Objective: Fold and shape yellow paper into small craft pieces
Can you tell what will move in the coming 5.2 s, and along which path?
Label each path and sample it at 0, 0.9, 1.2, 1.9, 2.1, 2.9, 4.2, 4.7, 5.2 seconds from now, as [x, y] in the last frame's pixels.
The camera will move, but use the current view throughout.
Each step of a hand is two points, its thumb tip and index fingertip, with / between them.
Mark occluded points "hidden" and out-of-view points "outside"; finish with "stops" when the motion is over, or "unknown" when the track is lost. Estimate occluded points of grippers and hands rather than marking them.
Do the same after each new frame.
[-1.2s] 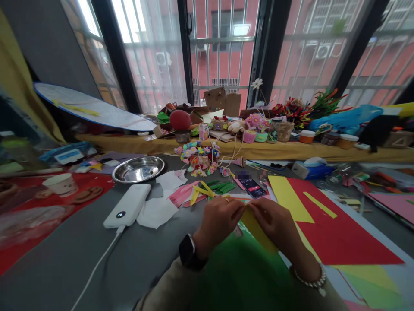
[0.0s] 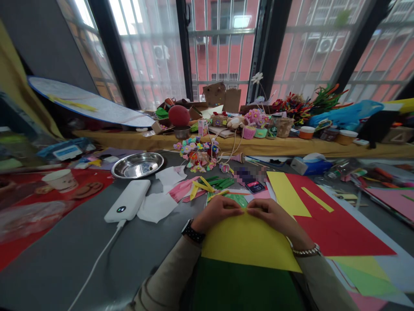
yellow paper sheet with a center crease: [248, 240] [247, 238] [247, 238] [247, 239] [247, 239] [248, 239] [248, 211] [243, 205] [239, 208]
left hand: [244, 213]/[243, 215] [243, 211]/[243, 214] [243, 212]/[242, 214] [243, 212]/[243, 214] [243, 212]/[243, 215] [243, 212]/[243, 214] [227, 192]/[212, 177] [241, 201]/[240, 193] [236, 197]/[238, 191]
right hand: [248, 210]/[246, 215] [246, 209]/[244, 213] [247, 210]/[245, 214] [247, 210]/[245, 214] [247, 210]/[245, 214] [247, 210]/[245, 214] [255, 199]/[255, 201] [252, 198]/[251, 199] [247, 203]/[243, 204]

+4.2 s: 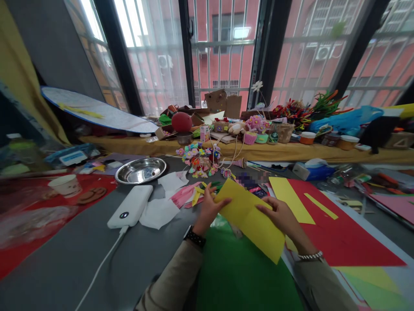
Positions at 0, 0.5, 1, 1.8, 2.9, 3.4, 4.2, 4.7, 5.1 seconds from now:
yellow paper sheet with a center crease: [250, 218] [245, 212] [241, 214] [241, 213] [243, 209] [247, 206] [246, 197] stops
left hand: [229, 198]/[214, 183] [244, 208]/[242, 199] [238, 203]/[240, 197] [236, 202]/[240, 198] [235, 203]/[238, 202] [238, 202]/[240, 203] [246, 210]/[249, 201] stops
right hand: [258, 206]/[258, 207] [254, 205]/[253, 205] [249, 210]/[246, 210] [249, 209]/[245, 211] [254, 203]/[251, 203] [254, 200]/[258, 186] [254, 208]/[250, 204] stops

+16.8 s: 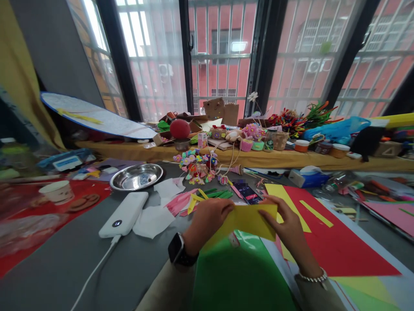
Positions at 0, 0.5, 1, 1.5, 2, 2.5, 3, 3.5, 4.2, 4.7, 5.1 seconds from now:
yellow paper sheet with a center crease: [242, 220] [239, 216] [237, 246] [242, 257] [244, 249] [244, 247] [246, 250] [247, 218] [246, 213] [242, 228] [246, 253]
left hand: [232, 207]/[234, 207] [228, 203]/[230, 205] [236, 220]/[237, 224] [239, 229]/[239, 230] [242, 223]/[243, 223] [244, 224]/[242, 222] [243, 225]/[243, 226] [246, 214]/[247, 212] [245, 217]/[249, 215] [242, 218]/[243, 219] [242, 229]/[240, 229]
right hand: [262, 210]/[265, 198] [259, 207]/[260, 201] [248, 219]/[246, 209] [245, 226]/[243, 228] [247, 221]/[246, 224] [248, 219]/[248, 224] [248, 222]/[248, 227] [253, 215]/[250, 215] [254, 216]/[249, 214] [249, 218]/[247, 221] [247, 224]/[248, 228]

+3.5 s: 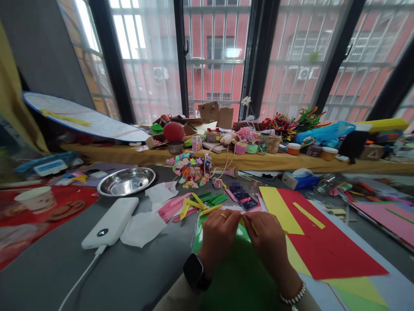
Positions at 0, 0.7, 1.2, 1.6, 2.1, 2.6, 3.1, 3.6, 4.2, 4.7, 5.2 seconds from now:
yellow paper sheet with a center crease: [242, 221] [241, 216] [237, 232] [241, 258] [243, 266] stops
left hand: [240, 218]/[241, 216] [240, 221]/[244, 219] [237, 222]/[237, 223] [236, 234]/[235, 233] [238, 237]/[235, 241] [237, 237]/[235, 240] [236, 237]/[234, 240] [237, 243]/[228, 244] [238, 240]/[232, 242] stops
right hand: [247, 219]/[245, 218] [248, 220]/[243, 218] [243, 222]/[242, 225] [242, 228]/[242, 233] [241, 234]/[243, 241] [240, 234]/[242, 239] stops

